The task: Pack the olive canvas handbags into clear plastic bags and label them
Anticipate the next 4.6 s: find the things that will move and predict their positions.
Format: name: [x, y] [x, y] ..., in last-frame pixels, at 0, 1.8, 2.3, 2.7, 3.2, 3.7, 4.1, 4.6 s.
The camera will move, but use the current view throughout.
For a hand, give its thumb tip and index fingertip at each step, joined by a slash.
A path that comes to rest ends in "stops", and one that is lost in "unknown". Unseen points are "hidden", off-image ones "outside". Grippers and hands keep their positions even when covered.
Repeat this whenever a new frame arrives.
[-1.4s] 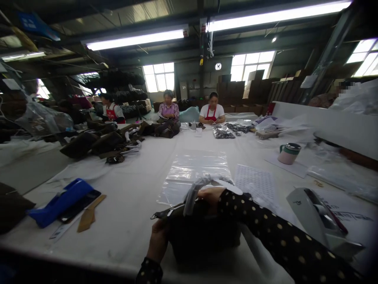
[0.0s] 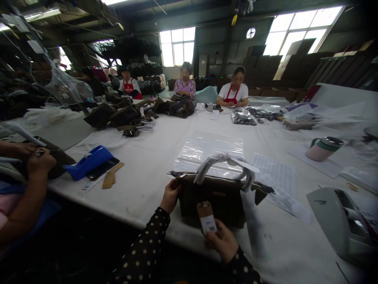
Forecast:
olive canvas handbag: [215, 200] hidden hidden [214, 205] [222, 221] [220, 203] [220, 199] [221, 192]
brown barcode hang tag: [207, 218] hidden hidden hidden [256, 222] [237, 201] [237, 197] [236, 191]
left hand: [182, 186]/[181, 179] [191, 212]/[187, 213] unknown

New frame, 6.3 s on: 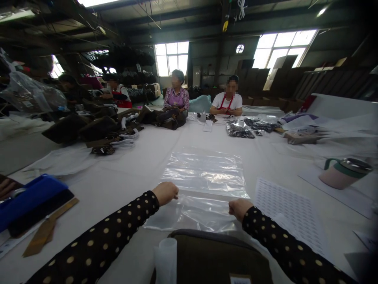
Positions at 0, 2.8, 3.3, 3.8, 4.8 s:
olive canvas handbag: [216, 262] hidden hidden outside outside
clear plastic bag: [202, 201] hidden hidden outside outside

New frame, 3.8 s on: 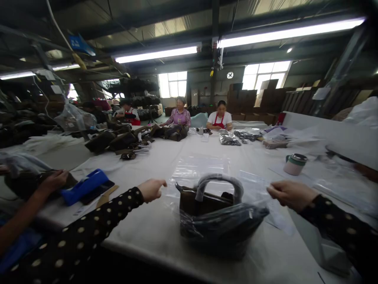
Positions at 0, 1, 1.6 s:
olive canvas handbag: [217, 222] [211, 227] [209, 226]
clear plastic bag: [217, 215] [213, 221] [214, 221]
left hand: [158, 193]/[167, 188] [206, 240]/[205, 223] [196, 226]/[204, 214]
right hand: [267, 190]/[277, 201] [257, 238]/[247, 227] [265, 248]/[251, 237]

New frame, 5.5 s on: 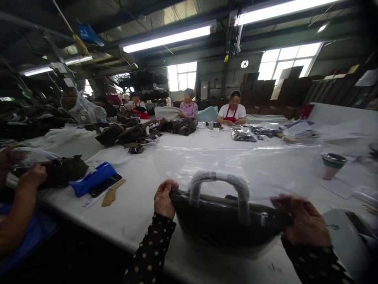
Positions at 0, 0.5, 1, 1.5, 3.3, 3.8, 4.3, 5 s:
olive canvas handbag: [226, 221] [216, 217] [212, 221] [209, 223] [208, 214] [212, 157] [214, 199] [213, 194]
clear plastic bag: [229, 199] [219, 200] [220, 199] [217, 200] [210, 196] [218, 155] [219, 224] [216, 213]
left hand: [174, 182]/[177, 183] [167, 178]/[169, 174] [194, 169]/[197, 159] [197, 143]/[194, 146] [156, 159]/[162, 164] [170, 144]/[172, 152] [185, 233]/[187, 235] [183, 182]/[180, 180]
right hand: [293, 195]/[290, 200] [238, 204]/[242, 185] [224, 214]/[226, 205] [219, 186]/[212, 181] [275, 166]/[280, 169] [274, 152]/[278, 148] [295, 245]/[291, 247] [236, 191]/[240, 178]

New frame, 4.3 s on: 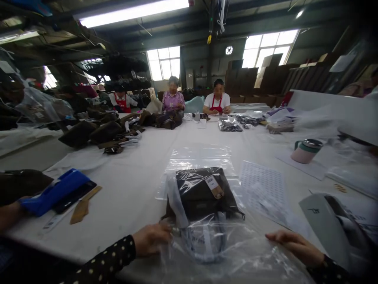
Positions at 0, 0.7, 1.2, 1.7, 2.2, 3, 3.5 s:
olive canvas handbag: [202, 199] [200, 195] [198, 191] stops
clear plastic bag: [208, 225] [204, 216] [202, 207] stops
strip of white labels: [270, 207] [270, 207] [270, 207] [260, 194] [273, 198] [278, 200] [271, 194]
left hand: [168, 251]/[172, 250] [164, 188]/[161, 186] [240, 217]/[242, 217] [264, 194]/[266, 191] [268, 195]/[268, 191] [265, 195]/[265, 187] [257, 181]/[251, 175]
right hand: [283, 241]/[279, 242] [224, 192]/[227, 177] [296, 227]/[298, 220] [266, 200]/[265, 192] [269, 197]/[269, 187] [269, 200]/[270, 191] [275, 197]/[277, 193]

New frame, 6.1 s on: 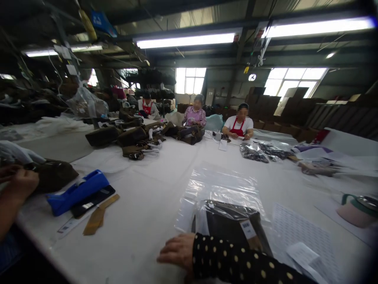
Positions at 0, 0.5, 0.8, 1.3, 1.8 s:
olive canvas handbag: [230, 229] [244, 246] [221, 243] [243, 275] [232, 275]
clear plastic bag: [227, 241] [250, 241] [229, 234] [251, 264] [257, 269]
right hand: [174, 279]/[160, 259] [235, 183]/[236, 189] [317, 213]/[294, 217] outside [363, 251]/[366, 258]

